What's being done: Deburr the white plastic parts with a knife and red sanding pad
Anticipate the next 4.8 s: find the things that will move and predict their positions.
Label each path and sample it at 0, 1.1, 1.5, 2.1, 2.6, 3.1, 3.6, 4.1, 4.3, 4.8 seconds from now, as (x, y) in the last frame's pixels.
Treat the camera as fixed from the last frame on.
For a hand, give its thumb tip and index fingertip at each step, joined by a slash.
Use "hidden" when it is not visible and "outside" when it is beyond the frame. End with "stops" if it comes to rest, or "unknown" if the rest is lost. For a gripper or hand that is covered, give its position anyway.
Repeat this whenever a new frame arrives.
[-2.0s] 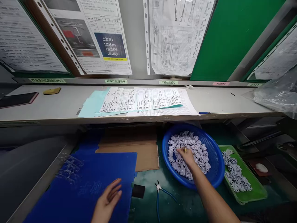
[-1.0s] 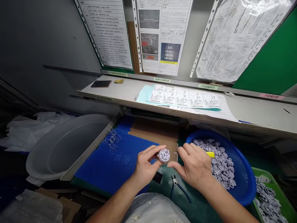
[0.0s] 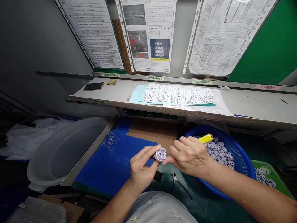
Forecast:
white plastic part: (161, 154) (165, 157) (155, 151) (158, 160) (158, 157) (162, 162) (162, 156) (161, 151) stops
yellow-handled knife: (203, 140) (170, 174) (169, 195) (173, 174) (177, 155) (197, 146) (197, 145) (198, 144) (198, 143) (200, 141)
left hand: (159, 157)/(162, 147) (162, 171)/(170, 150) (151, 159)/(160, 145) (155, 162)/(165, 155) (156, 168)/(163, 149) (161, 181)/(167, 156) (163, 173)/(165, 150) (166, 165)/(163, 145) (167, 162)/(162, 144) (168, 165)/(165, 146)
right hand: (162, 161)/(177, 157) (171, 150)/(168, 159) (172, 173)/(166, 185) (167, 162)/(158, 151) (172, 156)/(165, 149) (162, 174)/(173, 158) (163, 164)/(175, 162) (163, 154)/(174, 156) (164, 153)/(173, 155) (164, 155)/(176, 152)

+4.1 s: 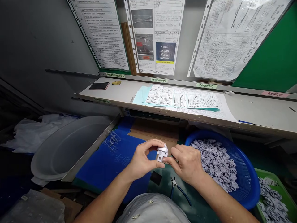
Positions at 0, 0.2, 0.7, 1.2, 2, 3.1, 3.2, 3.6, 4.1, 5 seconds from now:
white plastic part: (162, 153) (162, 151) (164, 153) (164, 153) (162, 151) (163, 155) (162, 155) (162, 149) (163, 150) (163, 147)
yellow-handled knife: (200, 148) (201, 147) (202, 146) (178, 153) (171, 152) (197, 140) (197, 139) (200, 143) (171, 151) (204, 141)
left hand: (167, 168)/(164, 148) (167, 165)/(163, 147) (168, 168)/(166, 149) (169, 167)/(164, 150) (165, 159)/(164, 144) (159, 161)/(167, 147) (158, 161)/(166, 148) (156, 148)/(164, 146) (158, 149)/(166, 140) (153, 142)/(165, 142)
right hand: (164, 157)/(175, 159) (165, 155)/(174, 158) (165, 157)/(177, 155) (169, 150)/(174, 160) (162, 155)/(173, 156) (162, 165)/(174, 152) (161, 165)/(173, 153) (161, 160)/(176, 152) (163, 160)/(169, 147) (162, 153)/(178, 148)

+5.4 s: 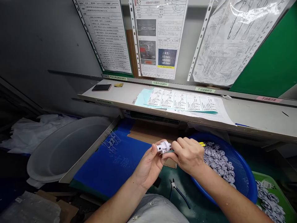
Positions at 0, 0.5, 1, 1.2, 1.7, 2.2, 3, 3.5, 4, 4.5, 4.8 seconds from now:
white plastic part: (163, 147) (163, 146) (165, 152) (167, 152) (166, 151) (167, 151) (162, 156) (155, 168) (136, 159) (140, 154) (150, 153)
yellow-handled knife: (200, 144) (178, 149) (204, 152) (205, 154) (206, 156) (181, 155) (178, 161) (168, 183) (175, 175) stops
red and black sanding pad: (157, 182) (157, 182) (157, 182) (157, 182) (157, 182) (157, 182) (157, 182) (157, 182) (154, 181) (162, 154) (165, 158)
left hand: (155, 142)/(164, 141) (167, 155)/(161, 141) (171, 163)/(167, 146) (172, 163)/(168, 147) (171, 163)/(168, 147) (171, 161)/(171, 150) (164, 163)/(162, 150) (158, 189)/(159, 159) (144, 171)/(138, 152) (145, 166)/(143, 146) (155, 168)/(154, 145)
right hand: (163, 152)/(177, 151) (165, 153)/(179, 153) (163, 159)/(177, 155) (164, 160)/(178, 157) (164, 160)/(178, 158) (165, 157)/(169, 150) (164, 158)/(166, 155) (163, 158)/(157, 161) (156, 184)/(158, 173) (164, 151)/(161, 149) (166, 152)/(165, 157)

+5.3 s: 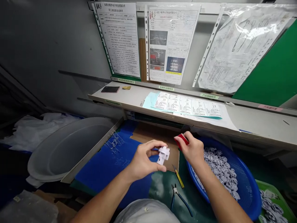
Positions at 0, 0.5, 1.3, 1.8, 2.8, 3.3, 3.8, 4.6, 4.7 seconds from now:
white plastic part: (163, 155) (161, 159) (156, 160) (155, 157) (151, 154) (145, 147) (145, 148) (148, 145) (148, 141)
red and black sanding pad: (183, 140) (176, 140) (174, 140) (165, 150) (149, 141) (152, 159) (143, 133) (151, 134) (153, 151)
left hand: (170, 173)/(168, 147) (167, 176)/(165, 147) (163, 175)/(156, 147) (162, 171)/(158, 147) (155, 160)/(155, 142) (143, 150)/(148, 138) (149, 153)/(148, 139) (150, 147)/(152, 134) (145, 144)/(149, 134)
right hand: (176, 142)/(179, 147) (166, 139)/(173, 146) (168, 136)/(175, 144) (165, 144)/(167, 137) (154, 157)/(148, 140) (156, 160)/(155, 142) (151, 146)/(147, 128) (155, 152)/(153, 135) (156, 156)/(157, 138)

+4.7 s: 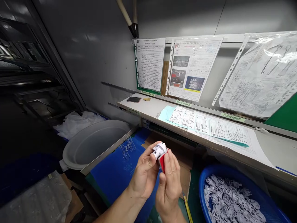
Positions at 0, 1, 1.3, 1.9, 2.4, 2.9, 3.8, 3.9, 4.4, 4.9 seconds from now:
white plastic part: (159, 151) (162, 160) (159, 159) (169, 158) (166, 155) (166, 154) (169, 161) (168, 165) (172, 157) (173, 158)
red and black sanding pad: (163, 162) (168, 161) (165, 166) (177, 163) (181, 167) (171, 159) (174, 152) (171, 157) (184, 150) (181, 152)
left hand: (157, 153)/(162, 143) (167, 164)/(167, 149) (160, 162)/(163, 150) (170, 166)/(168, 149) (166, 163)/(164, 145) (169, 166)/(167, 148) (175, 170)/(172, 149) (175, 172)/(173, 150) (173, 164)/(172, 147) (176, 171)/(173, 151)
right hand: (165, 167)/(169, 149) (169, 170)/(169, 152) (170, 174)/(170, 155) (179, 175)/(178, 157) (178, 177)/(175, 163) (179, 171)/(176, 158) (175, 168)/(172, 152) (177, 167)/(173, 151) (183, 166)/(183, 150) (188, 162)/(182, 154)

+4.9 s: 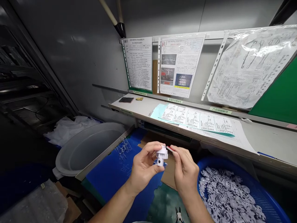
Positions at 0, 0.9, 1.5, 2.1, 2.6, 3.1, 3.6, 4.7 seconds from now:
white plastic part: (161, 155) (158, 155) (160, 152) (160, 154) (162, 149) (161, 150) (159, 146) (167, 157)
red and black sanding pad: (170, 149) (172, 154) (172, 155) (163, 146) (169, 144) (166, 149) (165, 149) (169, 147)
left hand: (165, 167)/(161, 149) (162, 167)/(159, 149) (159, 159)/(160, 144) (161, 155)/(162, 144) (162, 154)/(163, 143) (164, 155)/(165, 143) (160, 153)/(161, 141) (167, 161)/(167, 145)
right hand: (177, 158)/(171, 150) (177, 156)/(170, 156) (172, 167)/(172, 150) (169, 156)/(166, 141) (169, 158)/(167, 143) (170, 161)/(169, 145) (167, 161)/(167, 146) (172, 160)/(169, 143)

